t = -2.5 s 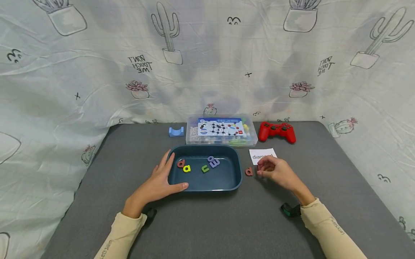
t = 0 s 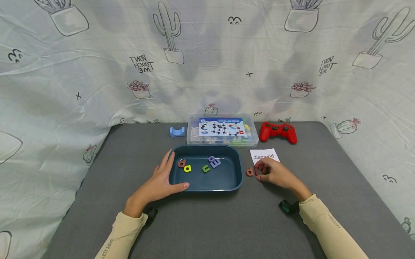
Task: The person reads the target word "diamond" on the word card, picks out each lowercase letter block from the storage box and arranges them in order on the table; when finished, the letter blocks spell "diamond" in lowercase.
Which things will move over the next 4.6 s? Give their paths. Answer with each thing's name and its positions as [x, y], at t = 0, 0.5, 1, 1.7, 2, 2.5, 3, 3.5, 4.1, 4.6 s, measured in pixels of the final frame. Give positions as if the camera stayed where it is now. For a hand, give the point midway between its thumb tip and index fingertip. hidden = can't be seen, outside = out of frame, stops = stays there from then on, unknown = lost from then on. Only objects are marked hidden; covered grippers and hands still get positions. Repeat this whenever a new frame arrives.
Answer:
right hand: [255, 175] [262, 154] [252, 137] [220, 129] [207, 132] [192, 144] [184, 150] [187, 152] [187, 159] [192, 161]

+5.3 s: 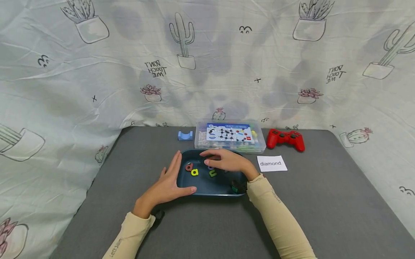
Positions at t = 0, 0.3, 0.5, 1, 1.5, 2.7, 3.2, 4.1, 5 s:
right hand: [200, 159] [200, 149] [199, 149] [190, 161] [190, 167] [189, 172] [189, 173] [190, 172] [190, 163]

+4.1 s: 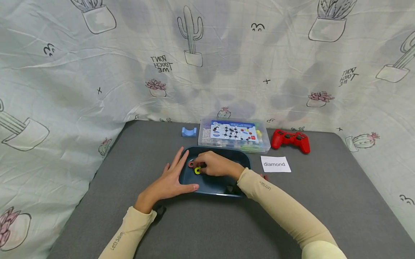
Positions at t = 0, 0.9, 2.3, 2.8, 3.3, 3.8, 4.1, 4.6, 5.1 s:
yellow letter a block: [198, 170] [198, 163] [223, 151] [235, 153] [253, 158] [269, 167] [276, 171] [280, 175] [276, 177]
right hand: [193, 171] [194, 162] [220, 152] [233, 155] [252, 160] [269, 169] [276, 173] [280, 177] [276, 179]

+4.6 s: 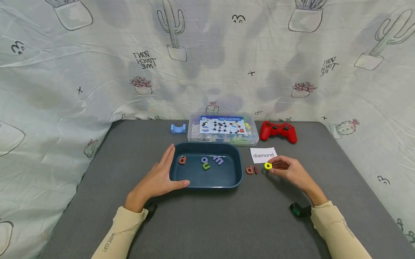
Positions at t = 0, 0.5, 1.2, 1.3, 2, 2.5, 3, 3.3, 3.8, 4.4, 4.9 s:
yellow letter a block: [268, 166] [264, 168] [261, 170] stops
right hand: [268, 168] [264, 170] [262, 173] [262, 172] [262, 173] [263, 173] [262, 173] [262, 172] [263, 159] [246, 150] [232, 140]

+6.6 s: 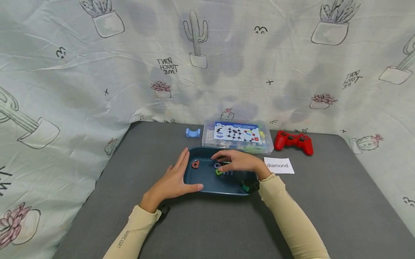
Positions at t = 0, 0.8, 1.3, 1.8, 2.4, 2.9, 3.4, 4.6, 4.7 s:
purple letter m block: [229, 172] [223, 172] [220, 172] stops

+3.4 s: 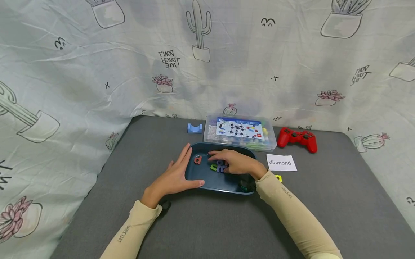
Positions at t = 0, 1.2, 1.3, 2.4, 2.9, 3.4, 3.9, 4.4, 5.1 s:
purple letter m block: [221, 168] [219, 167] [220, 167] [217, 162] [223, 156] [228, 156] [230, 157] [233, 157] [236, 153]
right hand: [214, 167] [212, 164] [212, 164] [213, 161] [219, 157] [226, 157] [229, 157] [232, 157] [235, 156]

